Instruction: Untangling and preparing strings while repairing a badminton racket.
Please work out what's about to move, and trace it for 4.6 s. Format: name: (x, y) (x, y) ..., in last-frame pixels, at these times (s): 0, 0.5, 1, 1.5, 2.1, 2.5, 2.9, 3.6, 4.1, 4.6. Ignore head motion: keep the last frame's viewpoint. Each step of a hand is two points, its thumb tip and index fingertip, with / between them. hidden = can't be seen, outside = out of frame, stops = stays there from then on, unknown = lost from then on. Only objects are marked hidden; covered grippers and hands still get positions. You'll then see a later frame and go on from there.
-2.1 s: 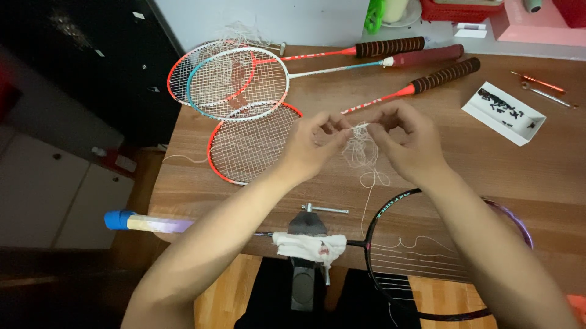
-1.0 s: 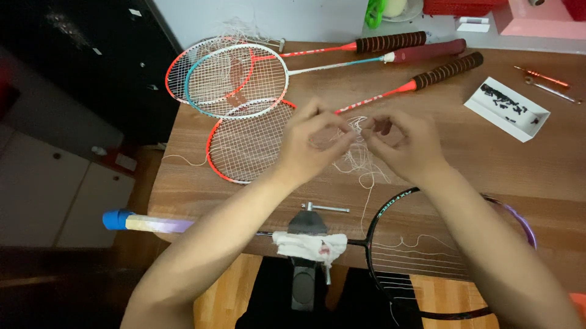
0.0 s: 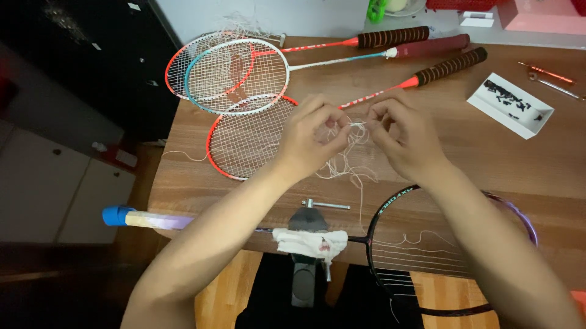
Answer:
tangled white racket string: (349, 146) (342, 144) (355, 156) (360, 152) (357, 146) (352, 146) (355, 144) (353, 145) (352, 145) (359, 147)
left hand: (351, 127)/(344, 127) (342, 121)/(336, 123) (359, 147)/(355, 128) (360, 135)/(360, 123) (349, 121)/(353, 118) (350, 121)/(353, 123) (354, 121)/(359, 124) (352, 122)/(357, 126) (353, 123)/(358, 127) (359, 138)/(356, 132)
right hand: (369, 121)/(372, 122) (380, 130)/(384, 123) (378, 120)/(375, 117) (367, 128)/(376, 107) (370, 123)/(372, 113) (367, 122)/(360, 117) (363, 124)/(363, 121) (364, 126)/(365, 122) (366, 124)/(366, 124) (369, 125)/(375, 123)

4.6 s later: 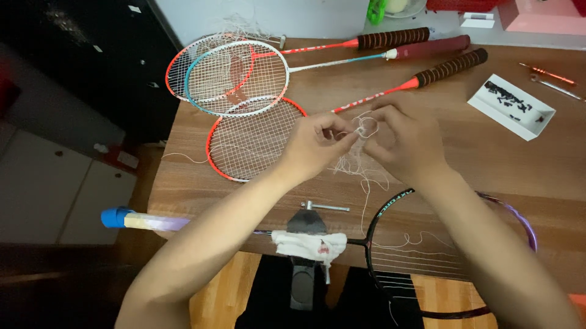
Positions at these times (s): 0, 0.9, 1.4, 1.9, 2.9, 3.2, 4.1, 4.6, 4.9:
tangled white racket string: (357, 149) (386, 122) (360, 141) (362, 148) (354, 146) (355, 148) (358, 151) (358, 160) (355, 155)
left hand: (357, 140)/(354, 134) (322, 122)/(315, 117) (326, 147)/(362, 110) (356, 138)/(352, 131) (351, 134)/(348, 130) (353, 139)/(346, 140) (364, 146)/(364, 123) (364, 149)/(366, 136) (357, 145)/(356, 137)
right hand: (367, 127)/(373, 125) (413, 110)/(416, 104) (382, 123)/(381, 119) (372, 126)/(374, 128) (362, 136)/(365, 133) (360, 141)/(363, 140) (375, 137)/(371, 141) (383, 131)/(382, 136) (377, 134)/(376, 138)

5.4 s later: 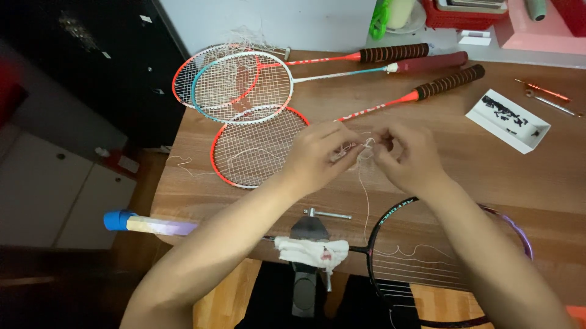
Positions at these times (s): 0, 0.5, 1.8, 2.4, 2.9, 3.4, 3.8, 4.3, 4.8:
tangled white racket string: (363, 154) (353, 146) (359, 156) (354, 162) (357, 163) (354, 161) stops
left hand: (361, 148)/(361, 143) (354, 142)/(352, 140) (354, 145)/(351, 142) (360, 143)/(356, 133) (359, 144)/(357, 139) (365, 148)/(362, 140) (362, 144)/(360, 133) (362, 140)/(357, 133) (362, 139)/(355, 137)
right hand: (378, 141)/(378, 146) (369, 144)/(370, 139) (384, 146)/(385, 154) (376, 142)/(373, 147) (372, 145)/(372, 146) (372, 145)/(380, 148) (376, 142)/(374, 138) (373, 142)/(370, 134) (374, 134)/(378, 139)

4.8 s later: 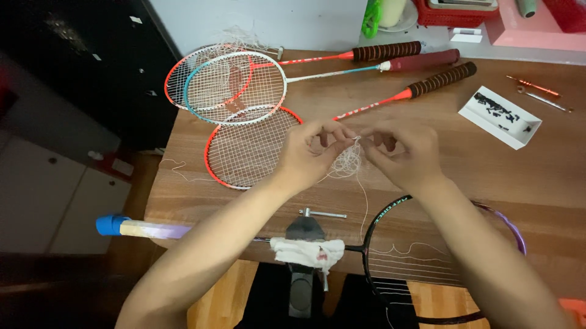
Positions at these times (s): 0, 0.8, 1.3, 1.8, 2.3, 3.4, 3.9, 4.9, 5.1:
left hand: (353, 141)/(346, 139) (347, 149)/(346, 140) (346, 145)/(341, 138) (347, 146)/(339, 146) (348, 148)/(341, 140) (349, 148)/(338, 133) (351, 148)/(341, 132) (356, 154)/(349, 138) (356, 157)/(352, 142)
right hand: (364, 136)/(368, 141) (361, 142)/(359, 143) (360, 142)/(363, 143) (365, 146)/(362, 142) (365, 144)/(365, 144) (360, 144)/(366, 149) (362, 147)/(364, 146) (370, 149)/(366, 146) (374, 146)/(368, 144)

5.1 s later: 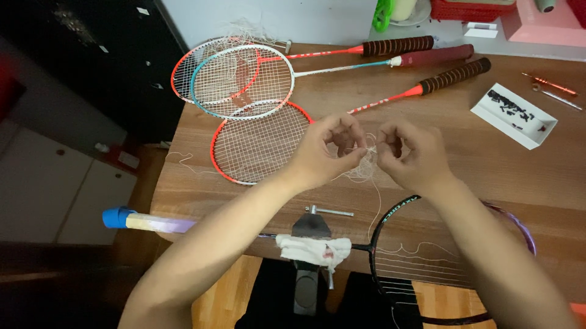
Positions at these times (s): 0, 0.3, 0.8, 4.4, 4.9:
tangled white racket string: (363, 163) (373, 158) (337, 125) (321, 144) (337, 106)
left hand: (368, 155)/(363, 139) (372, 151)/(367, 131) (348, 147)/(339, 95) (306, 154)/(311, 145) (333, 117)/(320, 118)
right hand: (385, 144)/(379, 142) (397, 136)/(393, 141) (351, 172)/(345, 137) (556, 89)/(542, 63) (356, 134)/(345, 103)

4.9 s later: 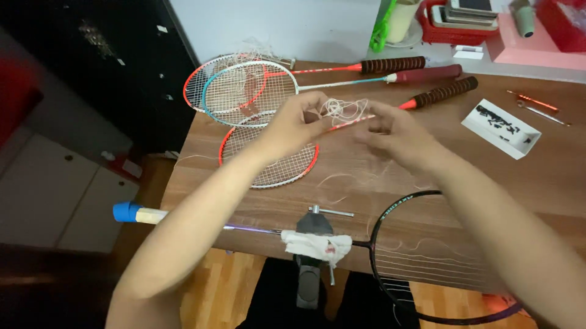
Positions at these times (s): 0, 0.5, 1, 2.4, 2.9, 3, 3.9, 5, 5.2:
tangled white racket string: (339, 111) (276, 120) (289, 128) (368, 143) (362, 146) (363, 146) (405, 120) (403, 120) (423, 103)
left hand: (335, 120)/(324, 120) (275, 131)/(275, 123) (269, 141)/(278, 121) (364, 139)/(366, 140) (359, 137)/(357, 141) (356, 137)/(356, 141) (266, 72)/(271, 83) (346, 124)/(332, 130) (330, 110)/(321, 115)
right hand: (355, 136)/(346, 108) (475, 75)/(482, 93) (511, 73)/(526, 92) (372, 136)/(367, 130) (369, 144)/(375, 143) (371, 145)/(376, 144) (421, 130)/(427, 127) (418, 129)/(425, 128) (440, 122)/(449, 115)

